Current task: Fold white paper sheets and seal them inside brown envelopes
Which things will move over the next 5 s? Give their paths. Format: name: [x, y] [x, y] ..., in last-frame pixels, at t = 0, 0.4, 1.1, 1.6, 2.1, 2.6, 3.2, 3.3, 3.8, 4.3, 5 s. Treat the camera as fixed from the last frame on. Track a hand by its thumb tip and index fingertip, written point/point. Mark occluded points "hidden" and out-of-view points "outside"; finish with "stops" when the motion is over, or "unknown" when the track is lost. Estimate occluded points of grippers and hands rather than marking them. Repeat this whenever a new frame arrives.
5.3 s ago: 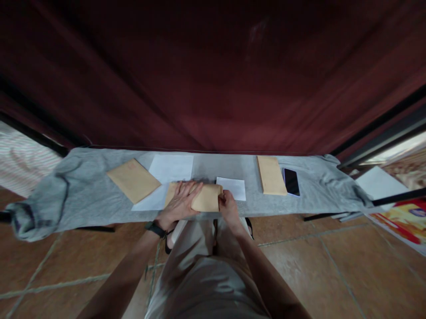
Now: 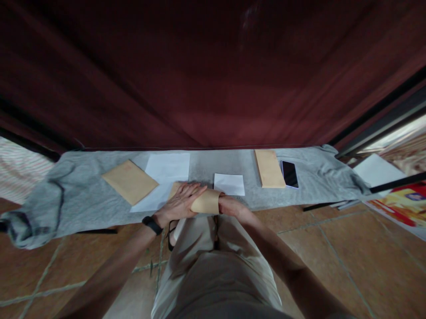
brown envelope: [196, 199] [194, 197] [192, 194] [191, 193] [191, 194] [190, 193] [189, 190] [189, 190] [190, 190] [195, 189] [201, 191]
folded white paper: [229, 184] [229, 184] [229, 184] [229, 184] [239, 179] [234, 191] [233, 191] [234, 189] [234, 190] [225, 189] [224, 189]
left hand: [196, 211]/[205, 188] [196, 210]/[204, 184] [194, 206]/[196, 179] [194, 205]/[195, 179] [194, 205]/[195, 179] [195, 205]/[195, 180] [195, 204]/[196, 179] [195, 203]/[197, 179] [195, 204]/[195, 179] [198, 204]/[201, 178] [203, 205]/[207, 180]

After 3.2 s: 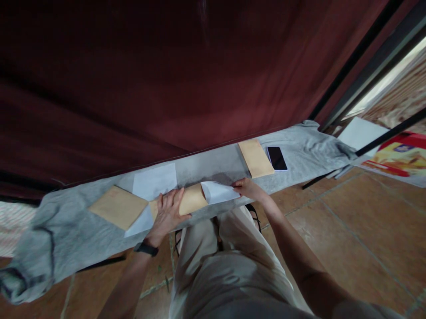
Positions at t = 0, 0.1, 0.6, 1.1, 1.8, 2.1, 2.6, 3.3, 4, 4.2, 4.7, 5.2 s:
brown envelope: [179, 201] [179, 201] [180, 200] [185, 198] [191, 199] [192, 198] [192, 198] [193, 193] [196, 191] [198, 190] [203, 175] [205, 178]
left hand: [189, 212]/[183, 189] [189, 212]/[183, 188] [189, 212]/[182, 188] [192, 212]/[188, 186] [197, 211]/[194, 186] [199, 211]/[196, 186] unknown
right hand: [234, 191]/[230, 193] [231, 189]/[231, 193] [231, 189]/[233, 193] [223, 191]/[221, 192] [217, 195]/[213, 199] [216, 195]/[212, 197] [215, 195]/[213, 196] [216, 193]/[218, 187] [219, 195]/[217, 195] [220, 195]/[218, 195] [218, 188]/[218, 187] [218, 191]/[220, 193]

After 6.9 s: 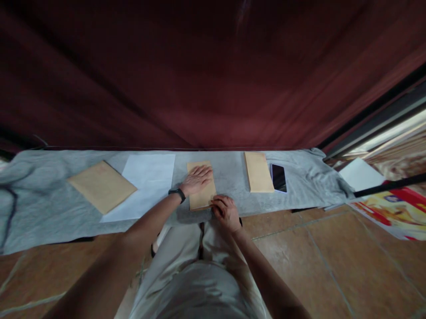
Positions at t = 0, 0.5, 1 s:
left hand: [209, 181]/[213, 173] [205, 212]/[210, 202] [201, 213]/[208, 205]

